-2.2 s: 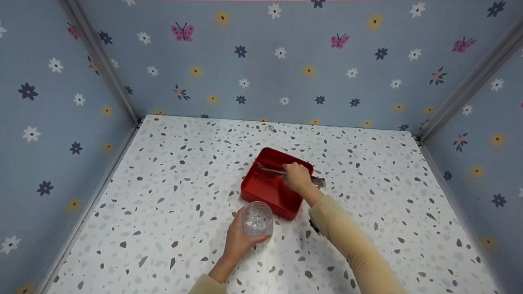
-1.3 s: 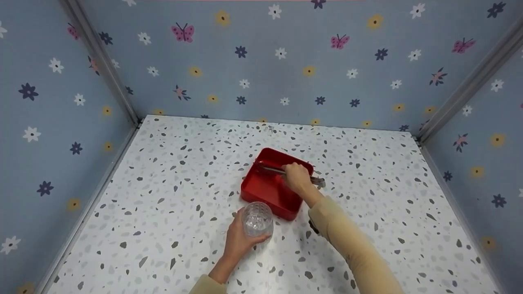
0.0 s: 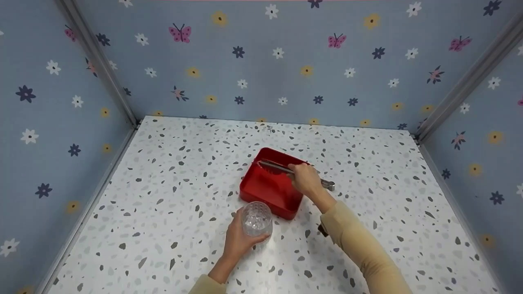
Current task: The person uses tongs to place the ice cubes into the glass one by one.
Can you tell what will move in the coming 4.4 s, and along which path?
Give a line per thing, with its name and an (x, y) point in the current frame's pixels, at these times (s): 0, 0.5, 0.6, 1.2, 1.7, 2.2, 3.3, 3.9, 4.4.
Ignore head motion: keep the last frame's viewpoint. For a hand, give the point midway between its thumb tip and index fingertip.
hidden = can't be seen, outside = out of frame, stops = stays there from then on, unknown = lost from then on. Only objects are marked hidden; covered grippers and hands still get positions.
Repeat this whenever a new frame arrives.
metal tongs: (293, 173) (301, 170) (302, 171) (309, 175) (308, 189) (307, 203) (305, 210) (307, 203) (308, 197)
clear ice cube: (260, 163) (265, 157) (265, 157) (265, 159) (260, 172) (257, 189) hidden hidden hidden
right hand: (283, 170) (289, 166) (290, 166) (294, 169) (293, 183) (291, 197) (289, 206) (292, 196) (294, 191)

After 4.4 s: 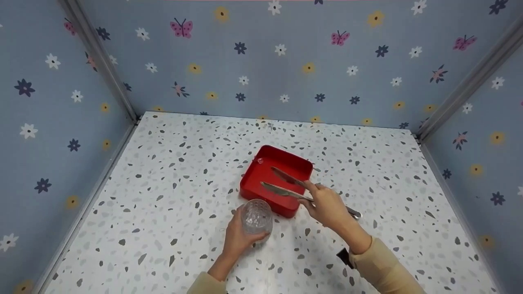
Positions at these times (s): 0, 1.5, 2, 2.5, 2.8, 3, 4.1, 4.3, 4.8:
metal tongs: (309, 195) (294, 176) (290, 173) (288, 170) (287, 167) (287, 167) (288, 166) (289, 166) (293, 168)
right hand: (295, 189) (285, 173) (281, 169) (280, 167) (279, 164) (278, 163) (280, 163) stops

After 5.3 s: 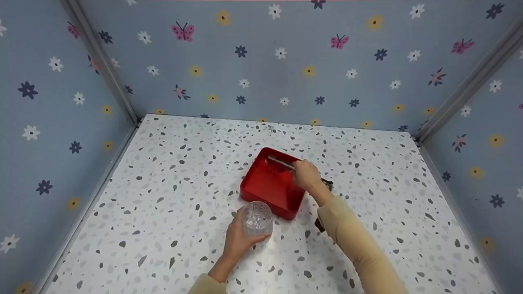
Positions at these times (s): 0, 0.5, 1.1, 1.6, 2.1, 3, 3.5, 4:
metal tongs: (298, 170) (304, 172) (310, 176) (313, 185) (314, 198) (310, 212) stops
clear ice cube: (267, 159) (271, 158) (272, 157) (271, 164) (267, 176) (259, 194) hidden hidden
right hand: (288, 168) (293, 168) (297, 171) (299, 178) (299, 190) (294, 205) (293, 205) (296, 201)

